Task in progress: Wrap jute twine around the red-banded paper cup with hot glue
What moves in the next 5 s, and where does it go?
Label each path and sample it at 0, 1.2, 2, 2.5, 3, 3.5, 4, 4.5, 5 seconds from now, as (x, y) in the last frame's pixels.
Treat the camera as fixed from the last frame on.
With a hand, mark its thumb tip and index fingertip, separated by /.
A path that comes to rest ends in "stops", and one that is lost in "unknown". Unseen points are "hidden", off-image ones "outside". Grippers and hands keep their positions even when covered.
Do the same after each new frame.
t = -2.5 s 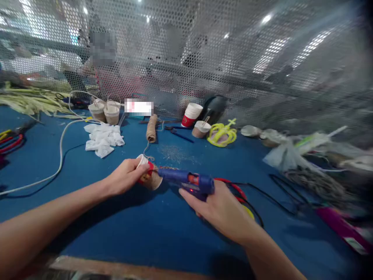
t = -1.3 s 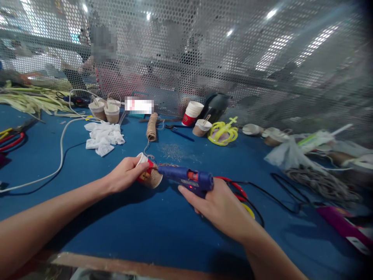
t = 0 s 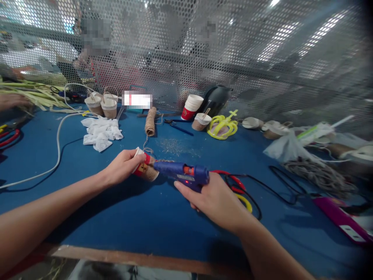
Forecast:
red-banded paper cup: (146, 166) (146, 161) (148, 164) (150, 164) (146, 161) (151, 175) (155, 184) (151, 177) (152, 180)
blue hot glue gun: (185, 173) (188, 175) (195, 169) (195, 161) (192, 141) (195, 146) stops
jute twine strand: (146, 144) (146, 144) (146, 144) (146, 144) (146, 144) (146, 144) (152, 149) (163, 155) (164, 156)
left hand: (149, 155)/(152, 163) (148, 152)/(153, 160) (146, 159)/(149, 167) (147, 161)/(147, 171) (144, 151)/(147, 158) (152, 165)/(150, 175) (154, 179)/(148, 192) (153, 171)/(155, 170) (153, 176)/(154, 175)
right hand: (177, 181)/(181, 190) (178, 182)/(177, 182) (181, 178)/(195, 195) (183, 172)/(189, 185) (190, 143)/(193, 151) (160, 151)/(153, 151) (149, 158)/(143, 158) (164, 150)/(165, 154) (162, 152)/(164, 157)

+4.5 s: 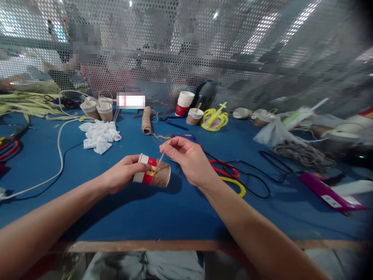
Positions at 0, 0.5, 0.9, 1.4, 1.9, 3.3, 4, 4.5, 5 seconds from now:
red-banded paper cup: (153, 172) (154, 174) (156, 175) (156, 173) (157, 173) (147, 159) (147, 157) (150, 162) (153, 180)
jute twine strand: (161, 150) (162, 152) (162, 151) (162, 149) (162, 148) (149, 143) stops
left hand: (154, 166)/(156, 165) (154, 171)/(155, 169) (154, 173)/(156, 171) (153, 175)/(156, 175) (153, 178)/(155, 179) (146, 152)/(151, 150) (146, 153)/(151, 151) (150, 155)/(153, 157) (158, 165)/(155, 174)
right hand: (162, 146)/(164, 149) (160, 148)/(163, 152) (159, 150)/(161, 155) (157, 154)/(160, 158) (156, 155)/(158, 159) (152, 163)/(156, 148) (153, 159)/(158, 145) (159, 163)/(158, 151) (159, 164)/(147, 161)

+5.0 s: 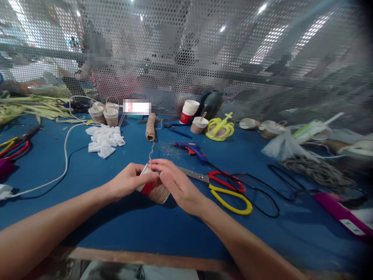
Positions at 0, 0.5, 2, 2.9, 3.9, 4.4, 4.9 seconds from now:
red-banded paper cup: (154, 188) (151, 177) (147, 170) stops
blue hot glue gun: (192, 149) (188, 146) (183, 171) (181, 176) (186, 170) (186, 170) (181, 178)
left hand: (159, 173)/(156, 182) (154, 166)/(152, 177) (147, 158)/(145, 171) (146, 158)/(145, 170) (147, 160)/(140, 175) (147, 161)/(140, 176) (146, 157)/(145, 170)
right hand: (161, 172)/(149, 168) (195, 148)/(195, 143) (177, 179)/(178, 183) (176, 184)/(176, 185) (179, 178)/(181, 184) (178, 178)/(181, 184) (175, 186)/(175, 186)

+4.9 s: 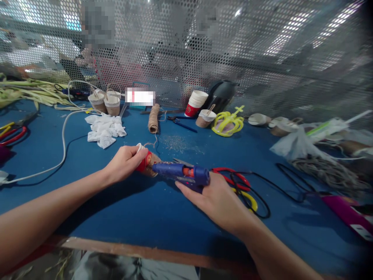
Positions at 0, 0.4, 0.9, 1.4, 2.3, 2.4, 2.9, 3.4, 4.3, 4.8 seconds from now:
red-banded paper cup: (149, 163) (150, 165) (150, 164) (149, 162) (148, 162) (149, 163) (150, 162) (148, 161) (154, 171) (155, 174)
blue hot glue gun: (185, 173) (191, 164) (191, 165) (187, 172) (185, 174) (188, 172) (199, 142) (189, 140) hidden hidden
jute twine strand: (155, 142) (155, 142) (155, 142) (155, 142) (155, 142) (155, 142) (155, 142) (155, 142) (169, 151) (169, 155)
left hand: (148, 149)/(146, 163) (149, 153)/(143, 169) (149, 152)/(143, 167) (149, 149)/(147, 162) (149, 149)/(147, 162) (149, 149)/(147, 163) (148, 147)/(145, 162) (146, 146)/(141, 163) (155, 159)/(156, 165) (156, 162)/(155, 168)
right hand: (178, 181)/(178, 181) (182, 174)/(190, 185) (182, 174)/(188, 184) (179, 178)/(180, 179) (179, 179)/(178, 178) (180, 177)/(180, 177) (194, 148)/(197, 152) (190, 142)/(196, 146) (169, 143)/(170, 147) (169, 147)/(171, 153)

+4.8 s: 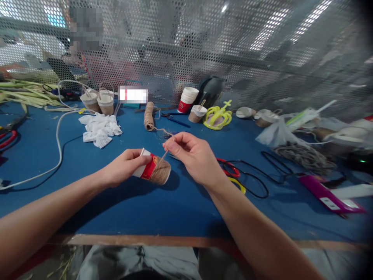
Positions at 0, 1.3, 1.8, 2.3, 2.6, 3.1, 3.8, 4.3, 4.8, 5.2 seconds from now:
red-banded paper cup: (153, 168) (157, 171) (157, 172) (156, 172) (156, 172) (146, 153) (144, 162) stops
blue hot glue gun: hidden (192, 138) (192, 138) (192, 138) (192, 138) (192, 138) (192, 138) (192, 138) (186, 137) (192, 123)
jute twine strand: (166, 149) (164, 143) (165, 143) (164, 143) (164, 144) (152, 137) stops
left hand: (154, 157)/(153, 163) (152, 170)/(152, 178) (150, 172)/(147, 182) (150, 172)/(144, 182) (149, 174)/(143, 185) (145, 144)/(148, 148) (149, 153)/(149, 162) (142, 144)/(137, 157) (143, 143)/(138, 155) (139, 136)/(134, 156)
right hand: (165, 142)/(167, 147) (157, 151)/(159, 156) (158, 151)/(161, 157) (158, 152)/(160, 156) (156, 152)/(160, 157) (154, 154)/(154, 147) (149, 173)/(149, 155) (163, 152)/(162, 148) (191, 145)/(190, 142) (194, 135)/(195, 127)

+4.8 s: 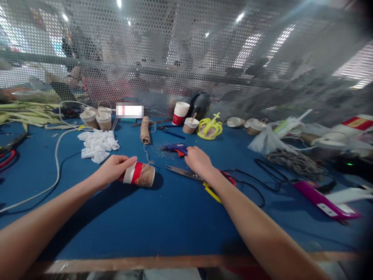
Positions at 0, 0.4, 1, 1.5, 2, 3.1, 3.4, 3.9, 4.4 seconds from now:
blue hot glue gun: (180, 149) (182, 138) (184, 144) stops
scissors with red and yellow handles: (202, 180) (202, 180) (202, 180) (195, 176) (202, 179) (218, 153) (193, 153) (154, 149) (150, 148)
translucent glue stick: hidden (115, 125) (115, 125) (115, 125) (113, 128) (108, 119) (119, 116) (125, 134) (122, 137)
left hand: (138, 158)/(134, 170) (134, 151)/(130, 171) (110, 156)/(107, 152) (118, 140)/(114, 138) (105, 140)/(103, 139) (110, 123)/(106, 128) (121, 118)/(118, 121) (125, 137)/(124, 136) (121, 139)/(126, 135)
right hand: (186, 157)/(184, 154) (187, 148)/(187, 140) (189, 150)/(186, 146) (195, 176)/(194, 177) (212, 183)/(201, 173) (211, 155)/(203, 143) (194, 161)/(181, 147) (145, 150)/(148, 152) (140, 147)/(145, 153)

